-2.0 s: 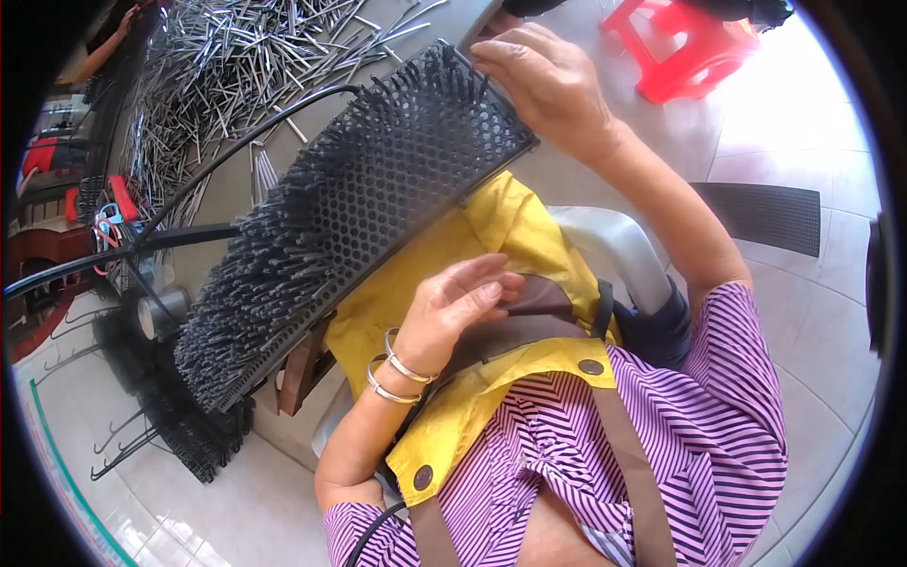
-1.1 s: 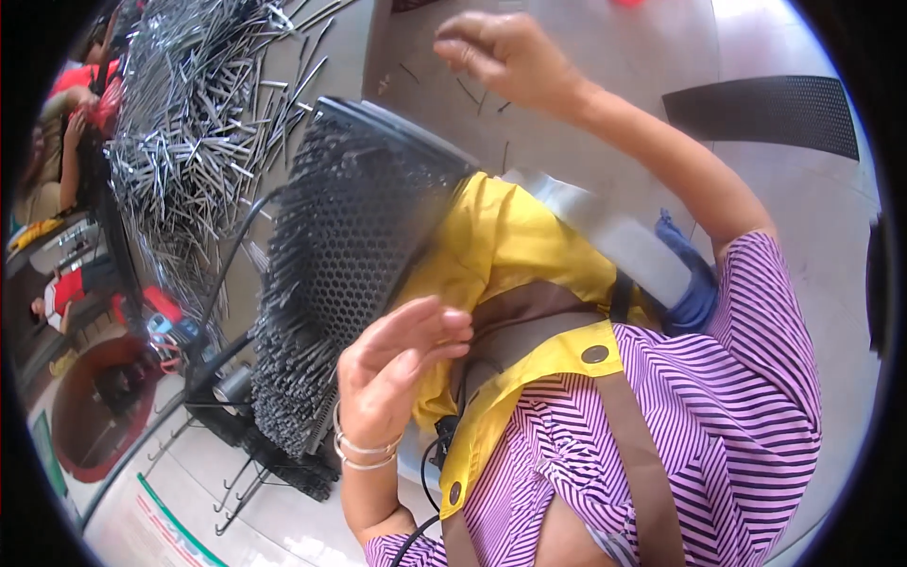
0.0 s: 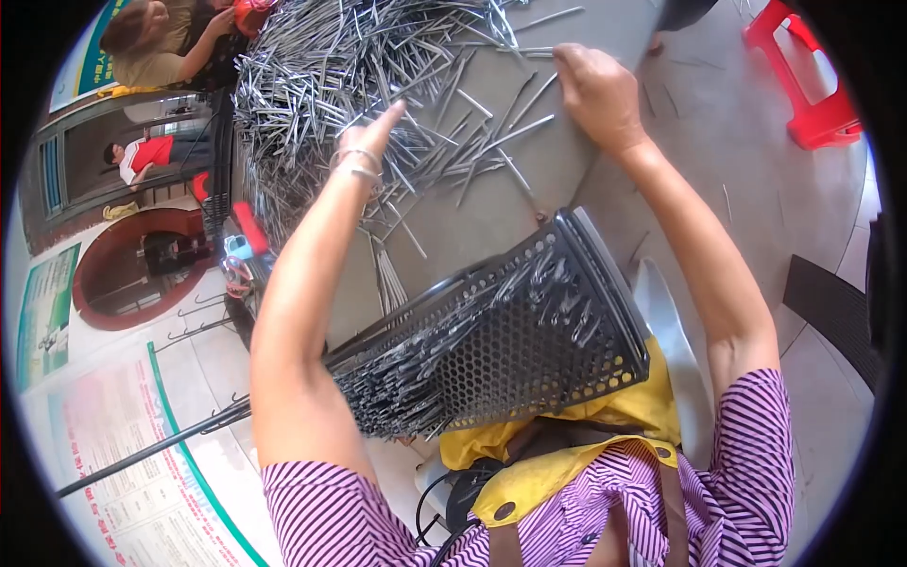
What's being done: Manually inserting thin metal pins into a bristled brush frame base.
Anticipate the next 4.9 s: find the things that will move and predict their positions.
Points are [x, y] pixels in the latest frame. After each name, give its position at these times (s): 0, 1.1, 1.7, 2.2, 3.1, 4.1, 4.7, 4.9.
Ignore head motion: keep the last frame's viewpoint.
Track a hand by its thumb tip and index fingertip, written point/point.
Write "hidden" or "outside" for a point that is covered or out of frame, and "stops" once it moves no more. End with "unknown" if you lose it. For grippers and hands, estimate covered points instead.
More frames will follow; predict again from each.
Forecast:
bundle of thin metal pins: hidden [296, 181] [214, 241] [490, 490] [525, 465] [466, 425] [496, 423] [493, 442]
left hand: [398, 111]/[357, 136] [301, 211]/[296, 198] [219, 195]/[220, 206] [525, 500]/[518, 491] [541, 463]/[546, 454] [456, 416]/[436, 401] [512, 434]/[509, 429] [514, 441]/[513, 430]
right hand: [561, 62]/[560, 53] [568, 64]/[560, 50] [563, 51]/[558, 50] [438, 486]/[411, 355] [495, 402]/[498, 382] [515, 405]/[488, 418] [524, 403]/[505, 407] [507, 431]/[507, 431]

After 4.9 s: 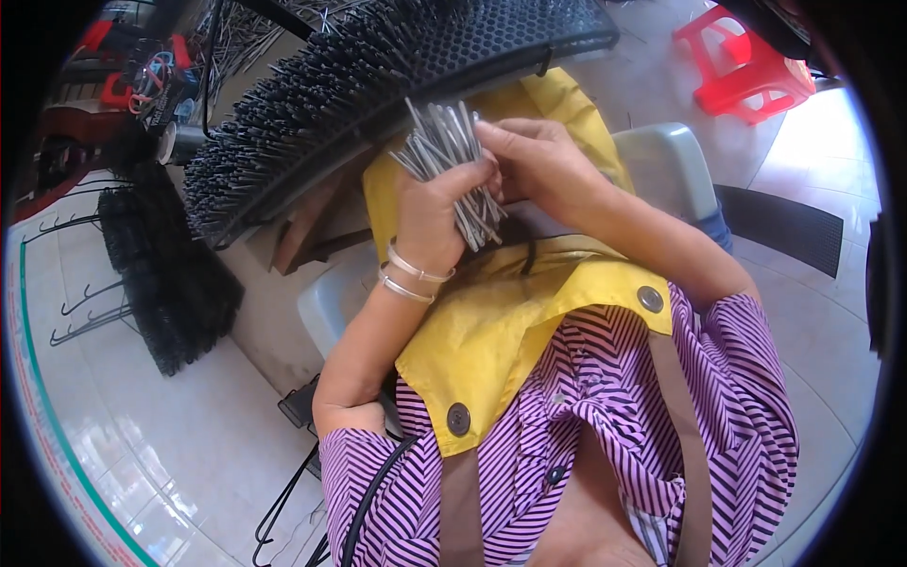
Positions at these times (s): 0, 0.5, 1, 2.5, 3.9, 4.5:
bundle of thin metal pins: [453, 173] [463, 203] [464, 214] [481, 203] [480, 209] [483, 213]
thin metal pin: hidden [508, 186] [544, 129] outside hidden hidden
left hand: [486, 165]/[485, 149] [496, 201]/[494, 177] [499, 214]/[490, 198] [516, 209]/[510, 203] [513, 215]/[509, 205] [510, 216]/[514, 203]
right hand: [486, 130]/[475, 152] [498, 163]/[498, 168] [550, 94]/[553, 104] outside outside [457, 26]/[449, 11]

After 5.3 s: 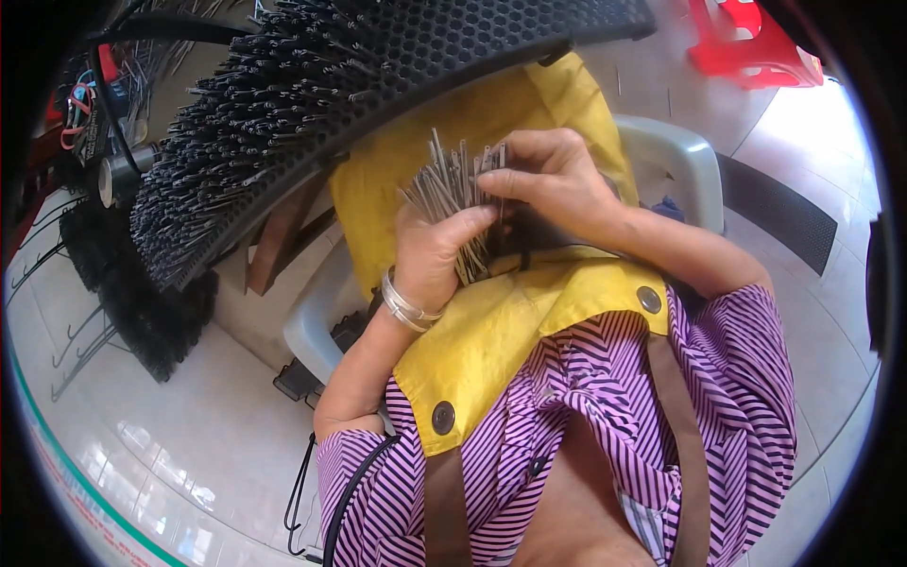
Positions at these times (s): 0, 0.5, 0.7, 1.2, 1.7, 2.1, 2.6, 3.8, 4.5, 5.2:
small bunch of metal pins: hidden [511, 196] [525, 193] outside outside outside outside outside hidden hidden
right hand: [487, 179]/[486, 180] [505, 186]/[500, 177] [523, 168]/[521, 165] outside outside outside outside outside outside outside

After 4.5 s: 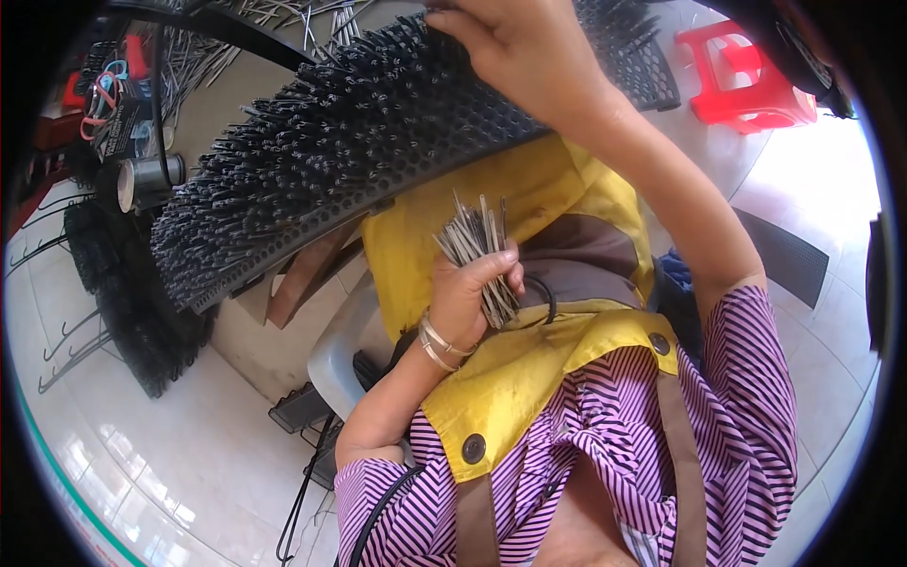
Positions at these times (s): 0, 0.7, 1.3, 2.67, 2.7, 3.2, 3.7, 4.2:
small bunch of metal pins: hidden hidden hidden hidden hidden hidden [512, 233] [538, 243]
right hand: [451, 18]/[461, 10] [461, 18]/[477, 11] outside [479, 60]/[488, 46] [478, 63]/[488, 48] [475, 60]/[476, 48] [508, 236]/[503, 216] [539, 202]/[537, 203]

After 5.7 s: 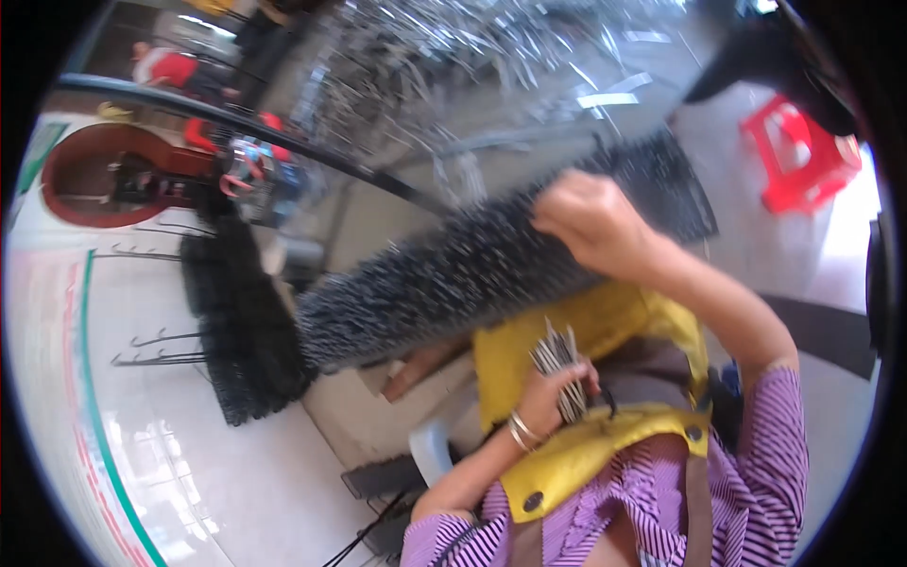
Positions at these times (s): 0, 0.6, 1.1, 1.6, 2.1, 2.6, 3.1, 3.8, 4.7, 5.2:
thin metal pin: hidden hidden hidden hidden hidden hidden hidden hidden [528, 165] [572, 178]
right hand: [542, 224]/[551, 218] [546, 223]/[543, 217] [537, 236]/[538, 225] [530, 208]/[543, 197] [520, 197]/[533, 188] [523, 196]/[528, 186] [525, 190]/[538, 180] [521, 166]/[532, 154] [530, 124]/[531, 123] [575, 101]/[574, 108]

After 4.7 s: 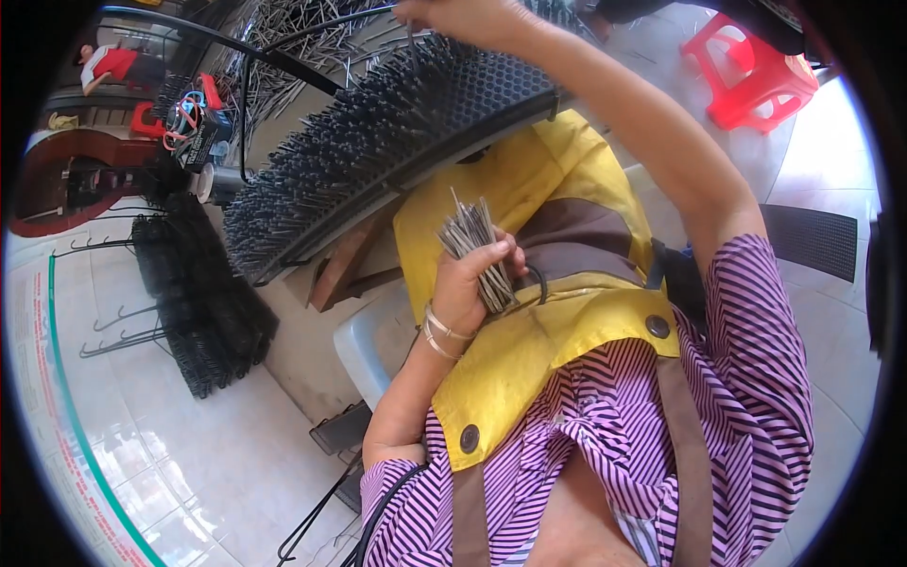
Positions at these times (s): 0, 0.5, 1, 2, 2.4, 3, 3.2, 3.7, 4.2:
thin metal pin: [411, 37] [458, 45] hidden hidden hidden hidden hidden hidden hidden
right hand: [407, 3]/[409, 2] outside [438, 38]/[448, 29] [433, 43]/[425, 38] [428, 41]/[420, 35] [423, 52]/[411, 45] [441, 58]/[445, 54] [452, 152]/[447, 165] [504, 161]/[498, 139]

